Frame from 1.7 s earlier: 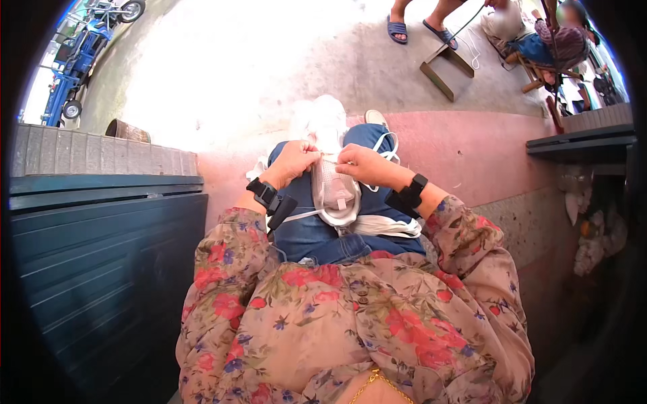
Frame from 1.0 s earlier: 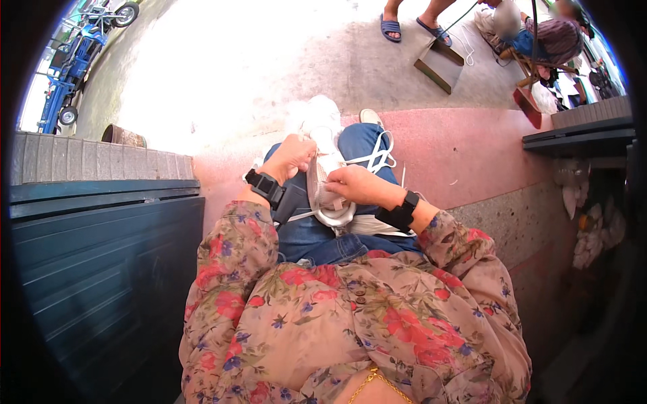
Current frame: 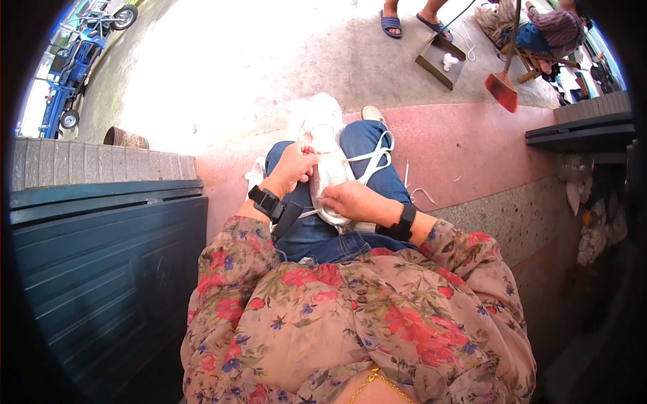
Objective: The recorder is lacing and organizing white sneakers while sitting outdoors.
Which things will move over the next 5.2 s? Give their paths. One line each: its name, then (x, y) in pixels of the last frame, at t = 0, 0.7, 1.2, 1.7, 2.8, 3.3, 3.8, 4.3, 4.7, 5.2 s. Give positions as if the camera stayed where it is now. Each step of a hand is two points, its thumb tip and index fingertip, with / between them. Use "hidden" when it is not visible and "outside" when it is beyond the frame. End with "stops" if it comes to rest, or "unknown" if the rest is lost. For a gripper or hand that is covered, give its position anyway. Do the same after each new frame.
white flat shoelace: (344, 161) (343, 158) (343, 160) (371, 96) (327, 158) stops
left hand: (318, 156)/(317, 156) (317, 151)/(316, 155) (316, 149)/(315, 152) (307, 150)/(303, 159) (234, 165)/(240, 163) (305, 166)/(308, 164) (305, 165)/(303, 165) (312, 165)/(310, 167) (323, 178)/(312, 173) (312, 174)/(314, 168)
right hand: (324, 203)/(330, 202) (329, 192)/(333, 194) (358, 151)/(346, 144) unknown

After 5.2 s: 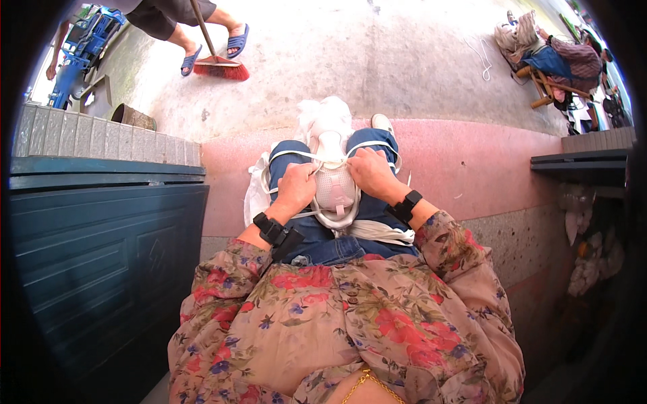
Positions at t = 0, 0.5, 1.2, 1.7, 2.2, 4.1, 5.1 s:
white flat shoelace: (333, 163) (338, 156) (376, 161) (342, 161) (349, 163) (333, 162) (331, 163)
left hand: (315, 176)/(317, 170) (331, 155)/(325, 154) (341, 145)/(341, 140) (314, 150)/(317, 142) (313, 168)/(308, 169) (250, 138)/(255, 143) (311, 172)/(310, 173)

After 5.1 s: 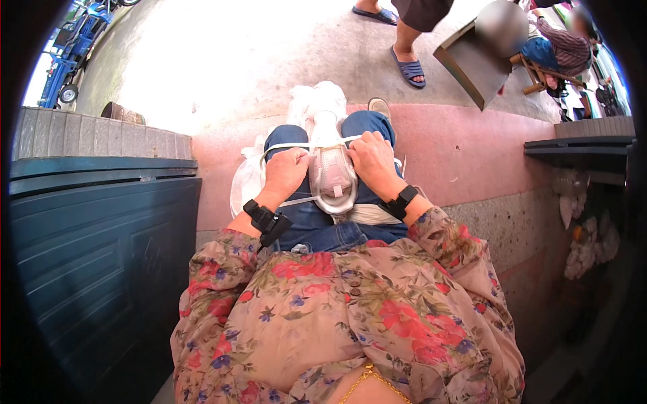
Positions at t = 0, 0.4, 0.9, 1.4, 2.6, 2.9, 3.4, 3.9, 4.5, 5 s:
white flat shoelace: (329, 146) (330, 145) (331, 146) (331, 147) (386, 144) (356, 150) (345, 150) (341, 150) (375, 138) (339, 151)
left hand: (308, 156)/(306, 157) (308, 158)/(305, 161) (321, 166)/(313, 165) (313, 158)/(312, 152) (347, 130)/(341, 116) (309, 139)/(310, 125) (308, 150)/(308, 139) (304, 145)/(306, 139) (359, 153)/(361, 144) (172, 97)/(173, 103)

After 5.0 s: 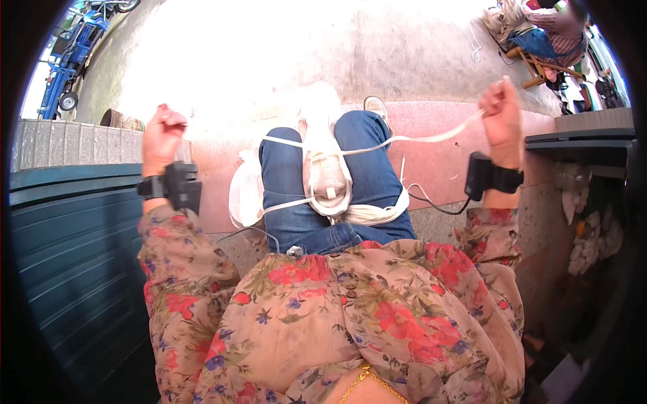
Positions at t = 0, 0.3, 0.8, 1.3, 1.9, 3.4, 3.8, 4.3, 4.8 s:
white flat shoelace: (329, 154) (325, 154) (335, 149) (364, 153) (327, 154) (324, 156) (324, 153) (314, 150) (326, 153)
left hand: (165, 105)/(167, 111) (166, 99)/(173, 104) (226, 46)/(240, 44) (326, 160)/(326, 159) (137, 93)/(144, 92) (317, 160)/(317, 165) (317, 159)/(315, 162) (300, 144)/(302, 155) (311, 162)/(310, 164)
right hand: (501, 81)/(497, 86) (389, 121)/(383, 112) (417, 106)/(408, 122) (572, 134)/(559, 145) (492, 124)/(483, 120) (332, 162)/(334, 161) (335, 155)/(331, 148) (322, 139)/(323, 142) (341, 127)/(342, 136)

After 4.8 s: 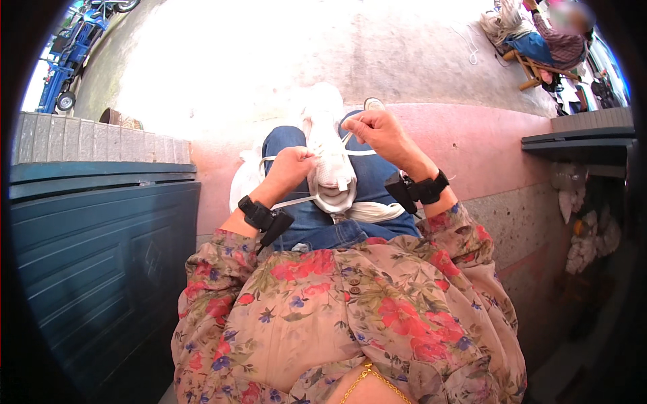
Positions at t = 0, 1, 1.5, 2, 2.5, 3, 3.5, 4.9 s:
left hand: (316, 160)/(314, 162) (330, 156)/(328, 160) (335, 158)/(334, 166) (204, 126)/(210, 124) (257, 149)/(264, 151) (306, 172)/(310, 174) (308, 171)/(312, 169) (318, 175)/(310, 173)
right hand: (348, 124)/(348, 133) (312, 106)/(307, 88) (346, 157)/(346, 152) (485, 144)/(483, 143) (397, 151)/(392, 144) (361, 159)/(362, 159) (358, 161)/(356, 157) (352, 167)/(358, 163)

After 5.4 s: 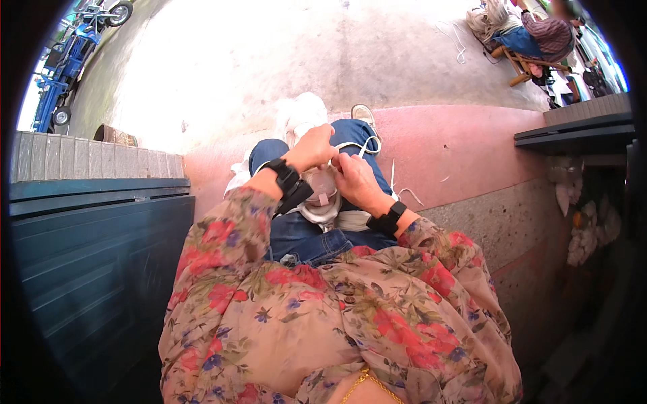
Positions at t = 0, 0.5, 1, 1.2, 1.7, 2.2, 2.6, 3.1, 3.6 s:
white flat shoelace: (339, 148) (317, 145) (342, 159) (334, 164) (307, 165) (316, 165) (318, 168) (336, 171) (338, 155)
left hand: (332, 149)/(330, 133) (316, 133)/(312, 125) (334, 146)/(330, 141) (302, 149)/(302, 141) (291, 167)/(294, 154) (305, 177)/(308, 166) (295, 172)/(297, 162) (305, 168)/(309, 162) (345, 173)/(349, 168)
right hand: (339, 173)/(335, 164) (332, 174)/(331, 170) (431, 80)/(440, 81) (484, 70)/(491, 64) (322, 169)/(323, 175) (313, 182)/(311, 190) (316, 187)/(320, 186) (456, 129)/(455, 143) (410, 98)/(383, 96)

